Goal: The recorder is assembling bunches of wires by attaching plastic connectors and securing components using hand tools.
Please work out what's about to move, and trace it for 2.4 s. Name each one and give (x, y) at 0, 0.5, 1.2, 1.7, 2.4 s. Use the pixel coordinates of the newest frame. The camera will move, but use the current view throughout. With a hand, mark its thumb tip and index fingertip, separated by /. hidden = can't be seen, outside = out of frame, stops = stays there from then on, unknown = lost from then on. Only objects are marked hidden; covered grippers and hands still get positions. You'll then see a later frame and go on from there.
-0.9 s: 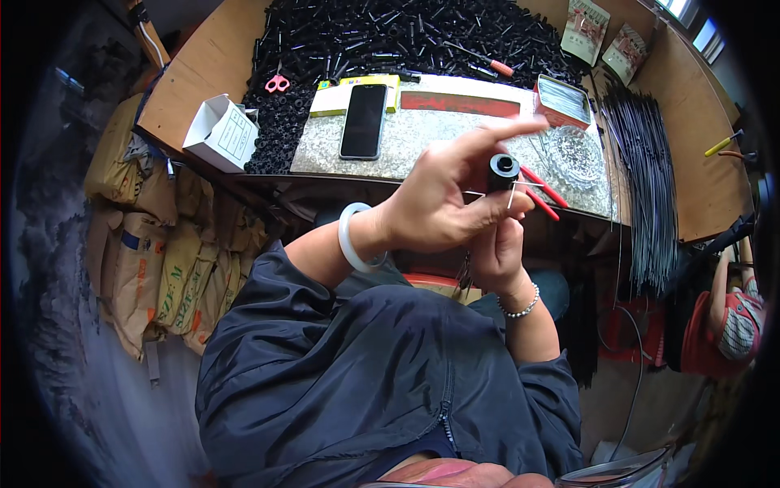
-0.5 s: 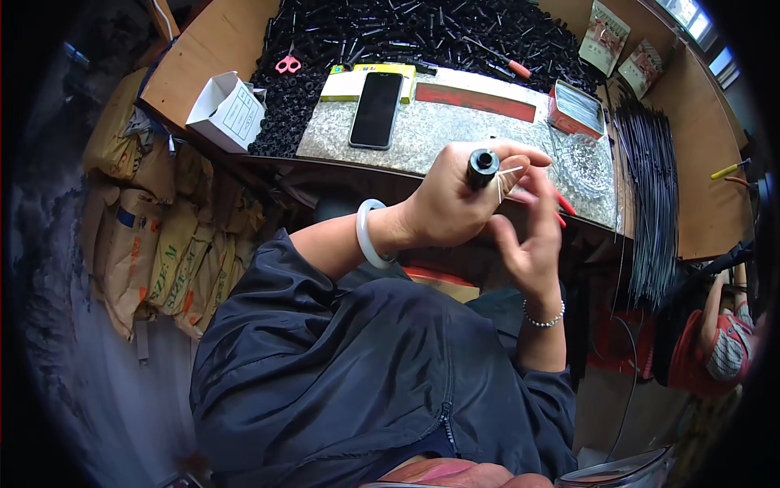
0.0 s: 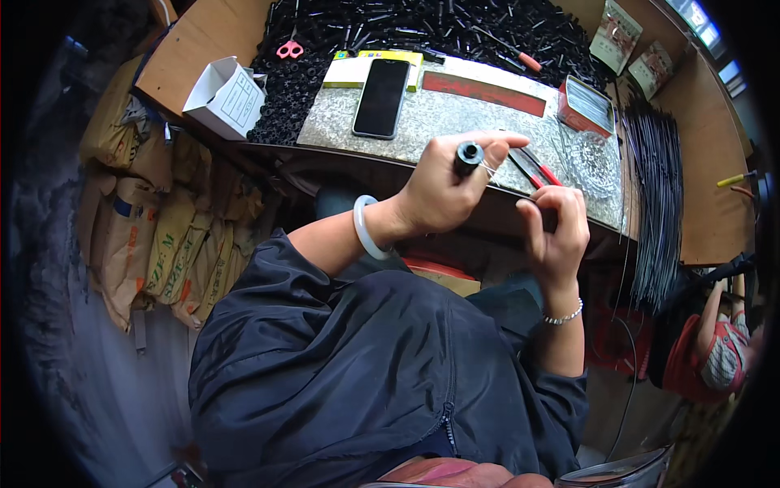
wire bunch with black plastic connector: (468, 159) (457, 145) (465, 162) (465, 181) (468, 186)
red-handled pincers: (533, 170) (545, 180) (505, 240) (503, 243) (509, 231)
left hand: (508, 149)/(522, 145) (488, 133)/(500, 133) (507, 156)/(515, 165) (501, 174)/(514, 174) (500, 177)/(512, 175)
right hand: (520, 204)/(537, 200) (543, 222)/(554, 201) (521, 347)/(509, 307) (507, 301)/(513, 250) (520, 272)/(509, 240)

